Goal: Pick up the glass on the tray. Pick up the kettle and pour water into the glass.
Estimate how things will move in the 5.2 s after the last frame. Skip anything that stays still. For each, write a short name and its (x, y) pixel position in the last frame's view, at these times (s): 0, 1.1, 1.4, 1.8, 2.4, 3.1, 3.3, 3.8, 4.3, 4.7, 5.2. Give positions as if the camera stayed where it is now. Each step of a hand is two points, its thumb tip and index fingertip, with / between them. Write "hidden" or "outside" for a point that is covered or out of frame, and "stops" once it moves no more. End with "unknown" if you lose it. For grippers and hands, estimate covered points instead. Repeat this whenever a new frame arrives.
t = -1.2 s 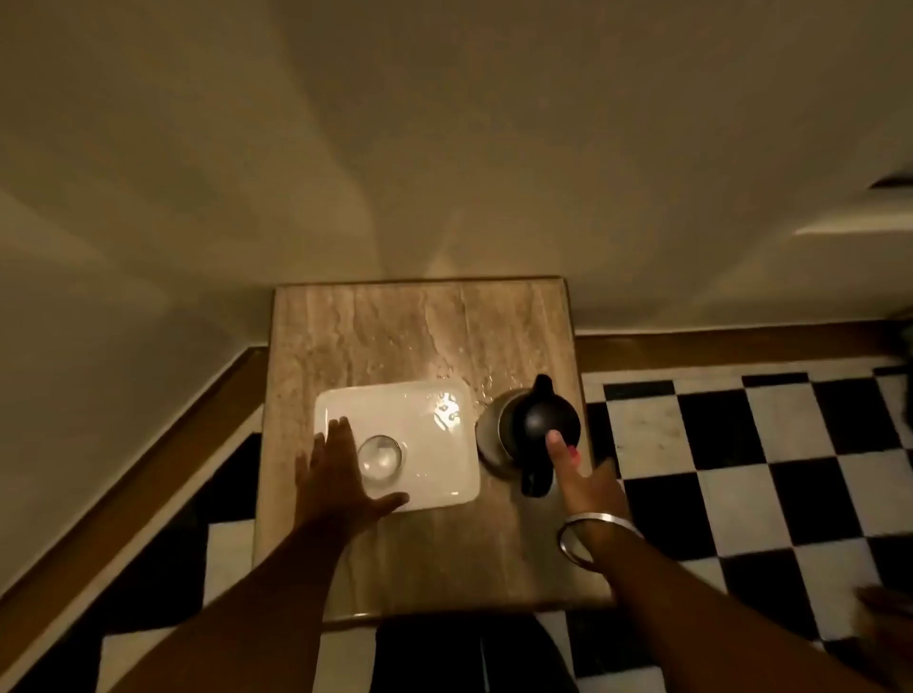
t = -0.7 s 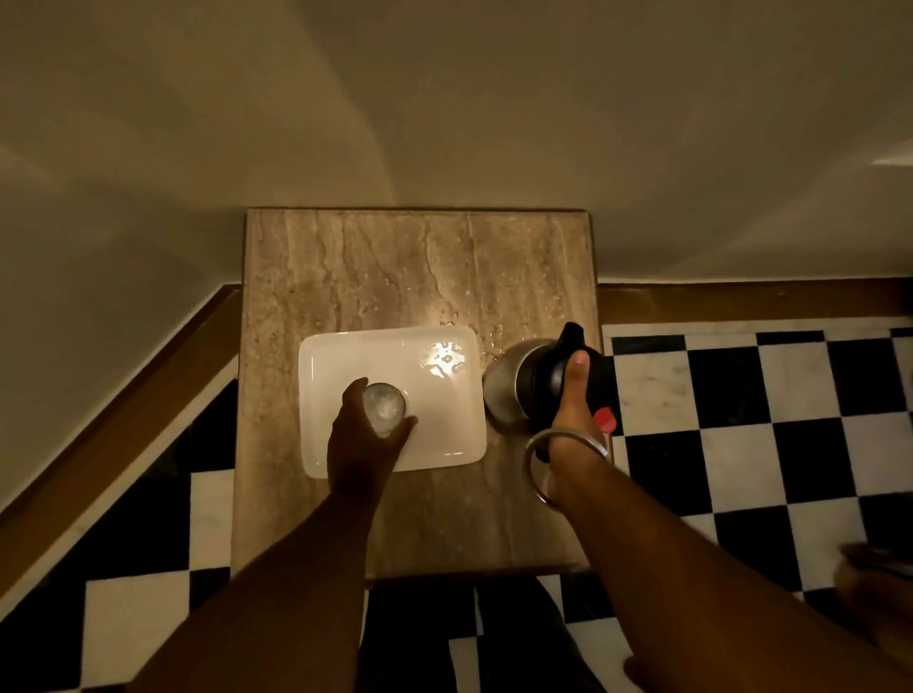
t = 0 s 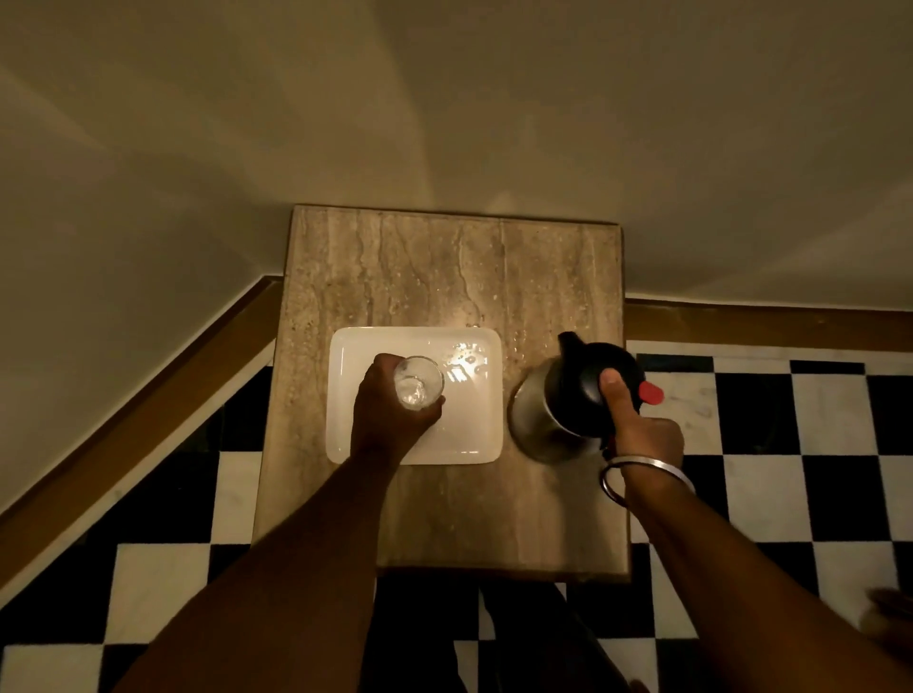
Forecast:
clear drinking glass: (417, 384) (395, 47) hidden hidden hidden hidden hidden hidden hidden hidden (564, 343)
left hand: (447, 405)/(405, 366) (539, 192)/outside unknown

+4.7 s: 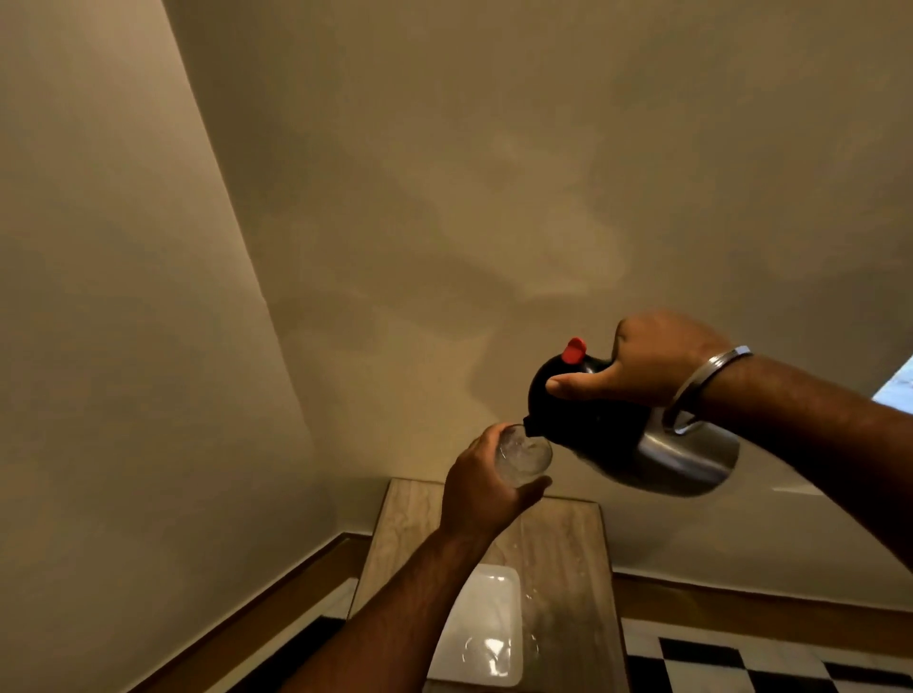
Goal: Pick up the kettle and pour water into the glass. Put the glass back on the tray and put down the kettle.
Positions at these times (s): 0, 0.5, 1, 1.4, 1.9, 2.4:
clear drinking glass: (524, 456) (512, 494) (467, 528) (460, 597) (461, 607) (462, 604)
steel kettle with black lid: (631, 426) (607, 480) (578, 563) (564, 612) stops
left hand: (556, 478)/(514, 423) (546, 512)/(499, 471) (491, 552)/(461, 506) (471, 624)/(456, 577) stops
right hand: (550, 388)/(633, 383) (599, 429)/(635, 474) (602, 527)/(610, 587) (592, 594)/(579, 634) (601, 609)/(575, 621) (624, 632)/(606, 624)

